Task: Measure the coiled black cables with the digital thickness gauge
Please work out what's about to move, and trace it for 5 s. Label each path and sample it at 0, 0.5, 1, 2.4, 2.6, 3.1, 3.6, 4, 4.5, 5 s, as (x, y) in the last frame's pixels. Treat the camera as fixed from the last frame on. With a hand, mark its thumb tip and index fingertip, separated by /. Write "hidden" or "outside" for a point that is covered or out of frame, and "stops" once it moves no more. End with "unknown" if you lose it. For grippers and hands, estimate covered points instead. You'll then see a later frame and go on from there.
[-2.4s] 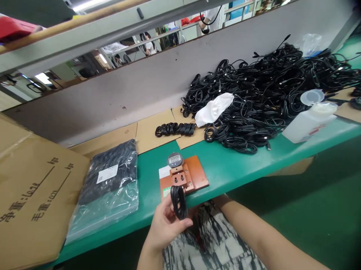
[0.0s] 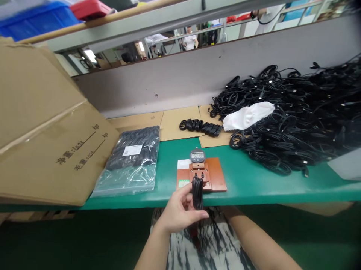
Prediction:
coiled black cable: (197, 193) (199, 194) (198, 192) (204, 247) (209, 254) (212, 253) (208, 209) (212, 209) (210, 205) (211, 206)
left hand: (209, 215)/(204, 189) (210, 219)/(205, 188) (209, 218)/(205, 187) outside/(210, 231) outside/(216, 238) (194, 255)/(216, 231) (201, 219)/(208, 200) (205, 217)/(208, 202) (205, 212)/(204, 197) (203, 211)/(205, 198)

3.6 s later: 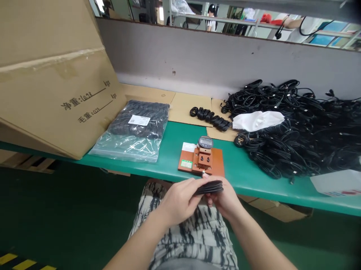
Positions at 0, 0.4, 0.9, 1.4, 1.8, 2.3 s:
coiled black cable: (209, 187) (212, 188) (210, 185) (211, 186) (209, 182) (204, 181)
left hand: (200, 195)/(211, 180) (204, 193)/(210, 182) (204, 190)/(208, 177) (202, 189)/(209, 178) (201, 186)/(209, 174) (199, 184)/(206, 174)
right hand: (205, 174)/(205, 189) (210, 182)/(214, 181) (208, 185)/(205, 181) (208, 186)/(206, 175) (208, 182)/(205, 175) (207, 182)/(203, 177)

